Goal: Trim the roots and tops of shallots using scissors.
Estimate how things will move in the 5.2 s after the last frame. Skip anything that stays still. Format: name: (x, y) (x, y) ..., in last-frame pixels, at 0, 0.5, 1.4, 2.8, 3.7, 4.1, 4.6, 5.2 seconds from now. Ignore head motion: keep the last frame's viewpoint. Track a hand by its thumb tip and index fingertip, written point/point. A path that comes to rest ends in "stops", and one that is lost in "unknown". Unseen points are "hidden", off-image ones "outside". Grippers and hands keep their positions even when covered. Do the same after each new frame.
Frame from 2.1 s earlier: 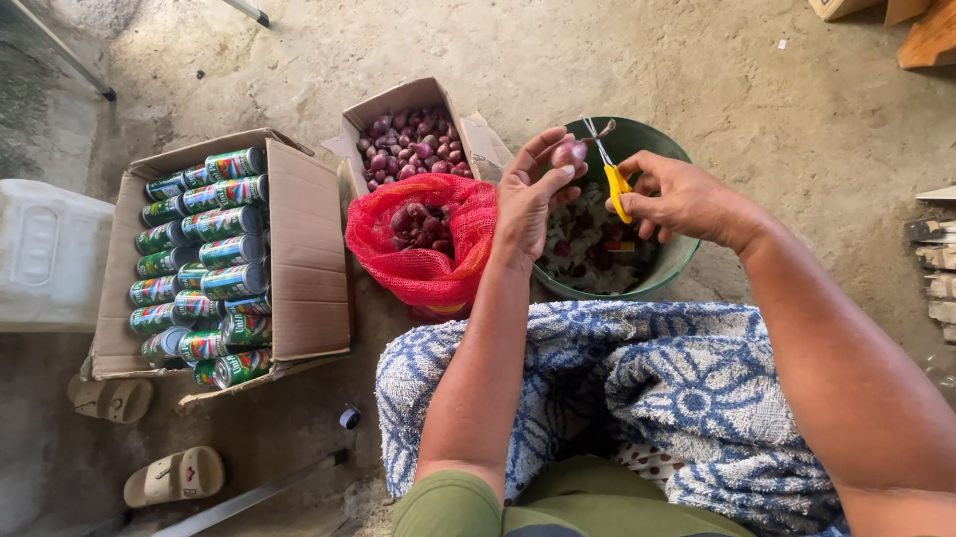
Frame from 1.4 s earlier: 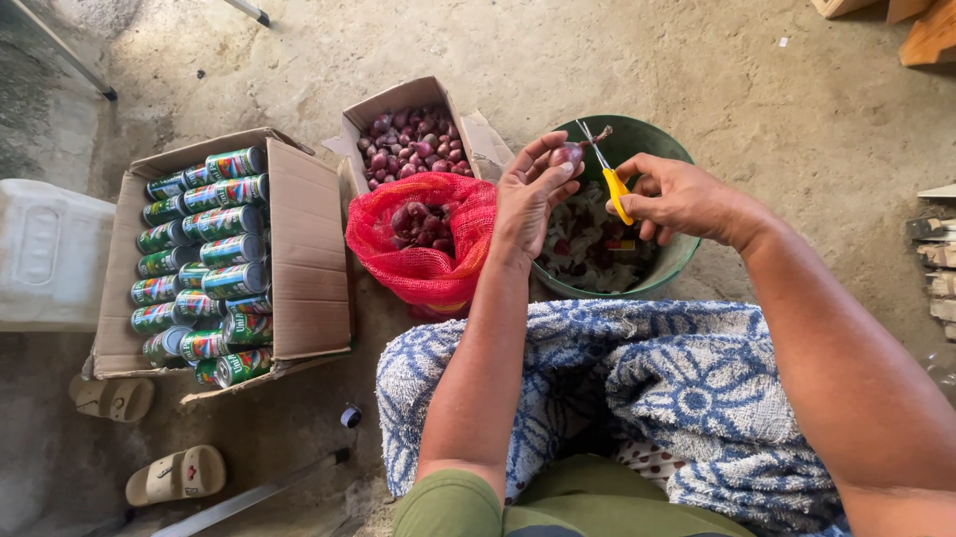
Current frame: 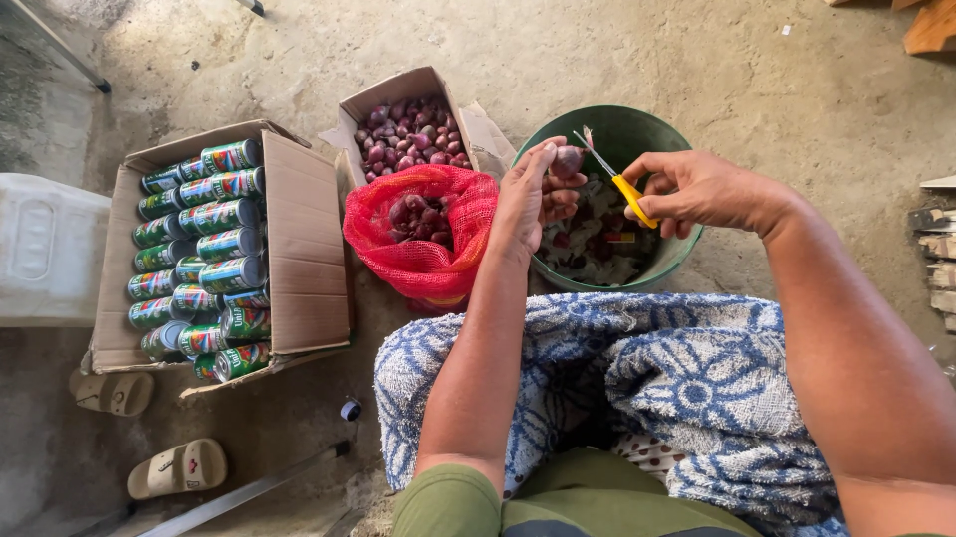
yellow-handled scissors: (615, 176) (616, 178) (611, 169) (630, 156) (631, 166) (628, 168) (624, 165) (630, 125)
small purple shallot: (566, 160) (569, 160) (550, 142) hidden hidden hidden hidden hidden
left hand: (548, 146)/(563, 141) (555, 151)/(563, 147) (555, 157)/(538, 120) (376, 127)/(389, 134) (419, 216)/(407, 208) (421, 212)/(414, 212) (417, 210)/(400, 216) (396, 144)/(404, 104)
right hand: (635, 205)/(619, 188) (635, 209)/(618, 187) (619, 218)/(623, 162) (637, 197)/(651, 150) (641, 206)/(649, 167) (636, 206)/(644, 169) (635, 204)/(642, 164) (633, 169)/(637, 125)

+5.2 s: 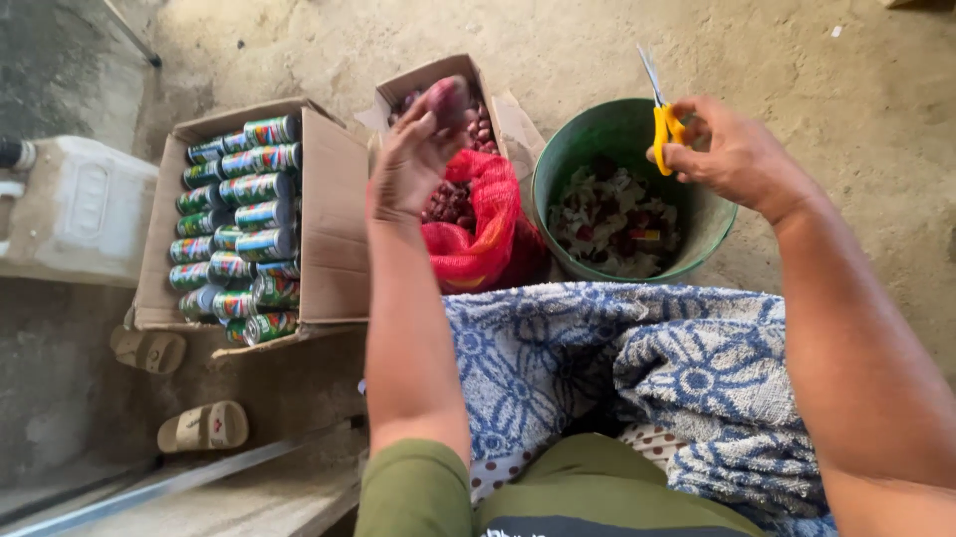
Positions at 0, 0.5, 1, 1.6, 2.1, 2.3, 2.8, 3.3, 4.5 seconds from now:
yellow-handled scissors: (662, 110) (624, 117) (622, 135) (625, 142) (621, 142) (622, 146) (625, 149) (616, 149) (616, 151)
large red shallot: (447, 100) (572, 123) (587, 141) (587, 147) (579, 149) (580, 149) (581, 152) (578, 152) (570, 153)
left hand: (433, 119)/(442, 82) (553, 134)/(557, 104) (576, 148)/(580, 114) (565, 144)/(584, 122) (558, 136)/(584, 134) (559, 136)/(586, 137) (560, 142)/(588, 134) (558, 134)/(587, 134) (551, 127)/(592, 146)
right hand: (662, 153)/(668, 112) (635, 172)/(642, 107) (637, 185)/(644, 120) (637, 189)/(645, 130) (638, 175)/(640, 138) (638, 177)/(639, 137) (641, 177)/(641, 146) (630, 195)/(637, 141) (630, 197)/(635, 142)

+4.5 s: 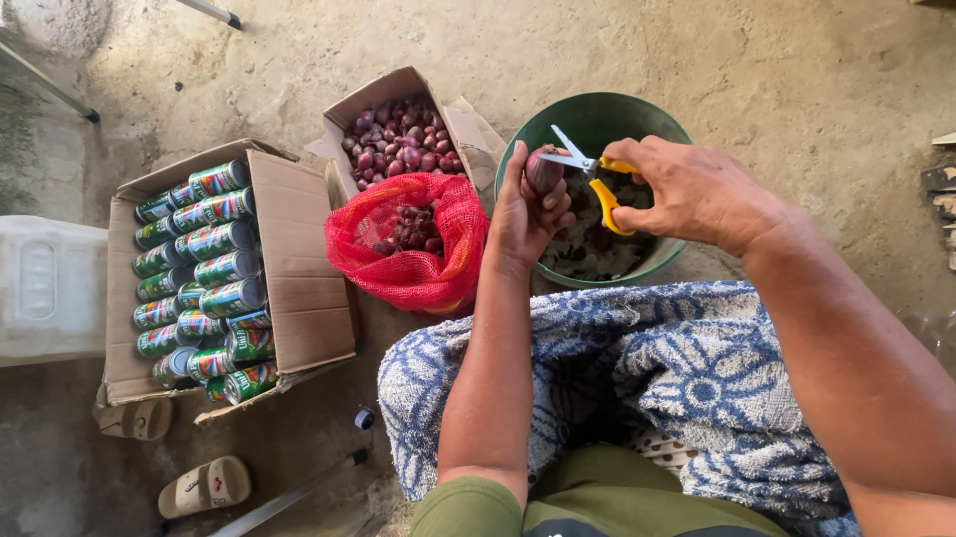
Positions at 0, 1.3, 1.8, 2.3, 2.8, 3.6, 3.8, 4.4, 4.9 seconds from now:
yellow-handled scissors: (593, 167) (605, 162) (587, 175) (584, 178) (590, 176) (609, 159) (604, 158) (615, 155) (652, 97)
large red shallot: (544, 170) (548, 178) (545, 180) (536, 181) (545, 188) (563, 161) (564, 162) (566, 163) (559, 153)
left hand: (518, 145)/(567, 159) (522, 145)/(567, 168) (520, 147)/(552, 164) (504, 149)/(553, 172) (508, 149)/(567, 189) (563, 172)/(565, 134) (580, 182)/(563, 132) (581, 184)/(561, 132) (567, 169)/(555, 127)
right hand: (615, 217)/(613, 154) (625, 189)/(617, 155) (611, 216)/(605, 161) (609, 227)/(599, 160) (617, 219)/(603, 158) (633, 204)/(623, 146) (628, 204)/(622, 145) (638, 184)/(629, 152) (664, 139)/(668, 99)

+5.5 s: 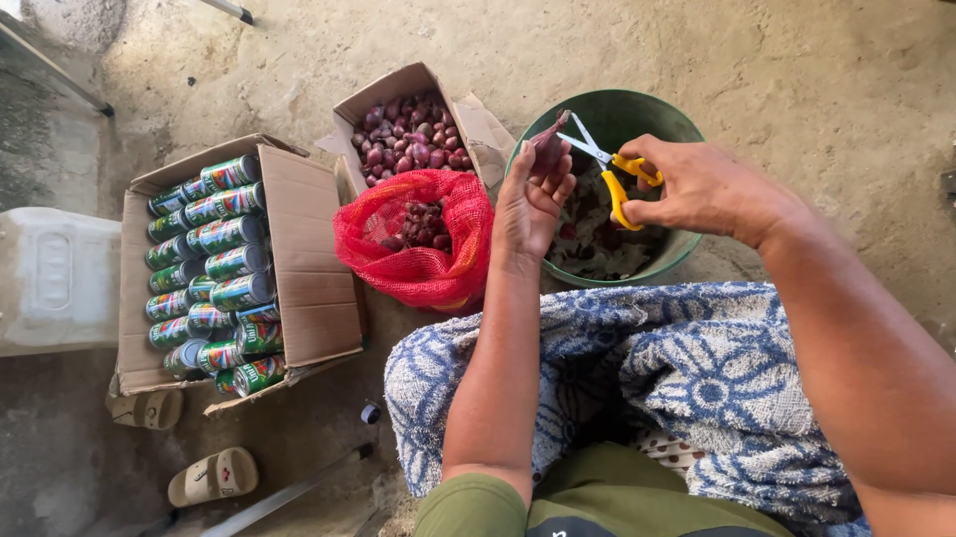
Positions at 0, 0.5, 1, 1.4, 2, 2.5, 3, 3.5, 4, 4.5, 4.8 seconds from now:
yellow-handled scissors: (608, 161) (605, 157) (606, 144) (608, 155) (615, 168) (630, 125) (610, 160) stops
large red shallot: (544, 151) (544, 153) (547, 154) (554, 153) (546, 164) (549, 175) (554, 179) (561, 177) (566, 178) stops
left hand: (524, 152)/(541, 140) (566, 158)/(539, 132) (571, 161)/(544, 133) (563, 162)/(552, 135) (531, 151)/(551, 138) (531, 152)/(572, 160) (534, 155)/(576, 165) (541, 153)/(583, 166) (548, 154)/(589, 165) stops
right hand: (623, 214)/(626, 150) (626, 206)/(624, 147) (617, 196)/(630, 140) (622, 182)/(615, 178) (633, 223)/(631, 155) (636, 174)/(644, 123) (627, 210)/(625, 151) (625, 207)/(624, 150) (619, 203)/(621, 152) (622, 204)/(622, 157) (624, 203)/(619, 162)

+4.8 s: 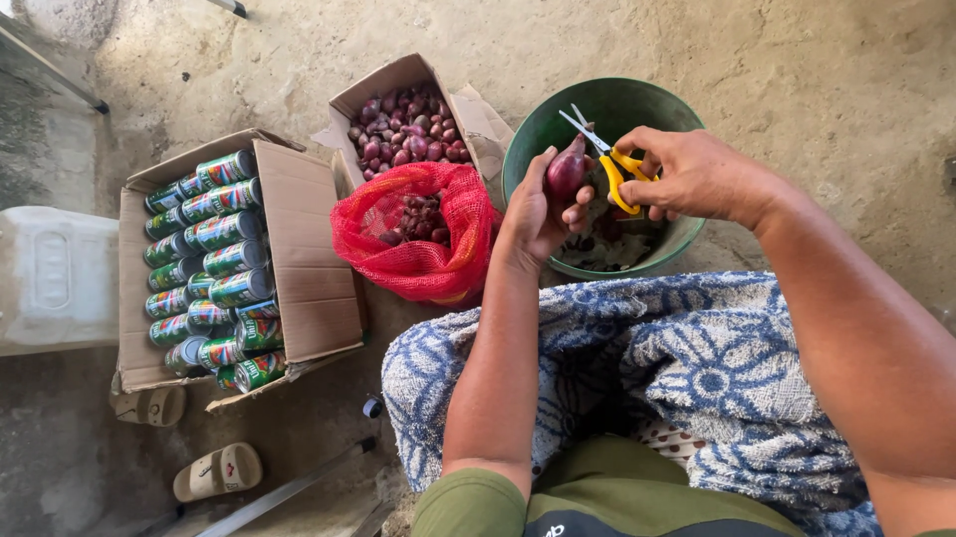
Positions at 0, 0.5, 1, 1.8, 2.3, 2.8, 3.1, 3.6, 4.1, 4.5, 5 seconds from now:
yellow-handled scissors: (606, 152) (608, 154) (639, 148) (646, 148) (637, 169) (636, 176) (634, 178) (632, 182) (630, 157) stops
large red shallot: (566, 175) (568, 178) (564, 177) (385, 124) (378, 149) (369, 178) stops
left hand: (549, 148)/(589, 163) (553, 150)/(589, 168) (549, 157)/(581, 169) (351, 129)/(367, 114) (428, 185)/(439, 200) (448, 243)/(445, 232) (446, 238)/(440, 225) (442, 237)/(442, 233) (444, 226)/(445, 207) (409, 174)/(427, 177) (420, 189)/(427, 168)
right hand: (621, 194)/(616, 153) (624, 197)/(619, 153) (650, 195)/(657, 143) (672, 182)/(664, 150) (669, 200)/(657, 162) (666, 205)/(654, 169) (666, 206)/(653, 170) (663, 208)/(650, 171) (652, 200)/(646, 147) stops

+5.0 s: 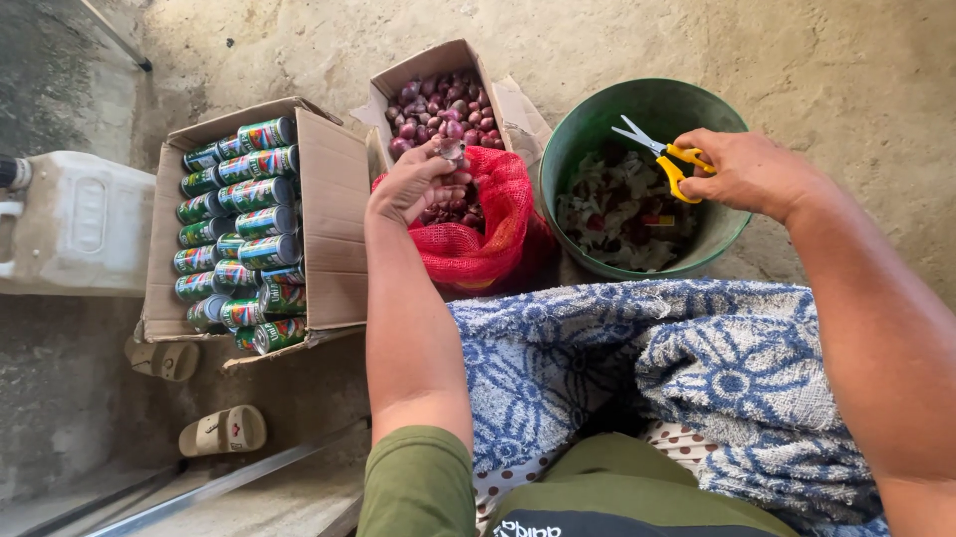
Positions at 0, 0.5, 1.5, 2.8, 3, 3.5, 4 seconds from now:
yellow-handled scissors: (663, 151) (669, 137) (651, 126) stops
small dark shallot: (451, 151) (569, 142) (610, 111) stops
left hand: (451, 162)/(460, 143) (572, 140)/(584, 149) (603, 116)/(604, 91) (596, 99)/(612, 82) stops
right hand: (680, 188)/(679, 142) (687, 180)/(686, 130) (657, 183)/(670, 122) (668, 176)/(682, 109) (661, 180)/(678, 111) (666, 171)/(671, 115) (668, 181)/(679, 113)

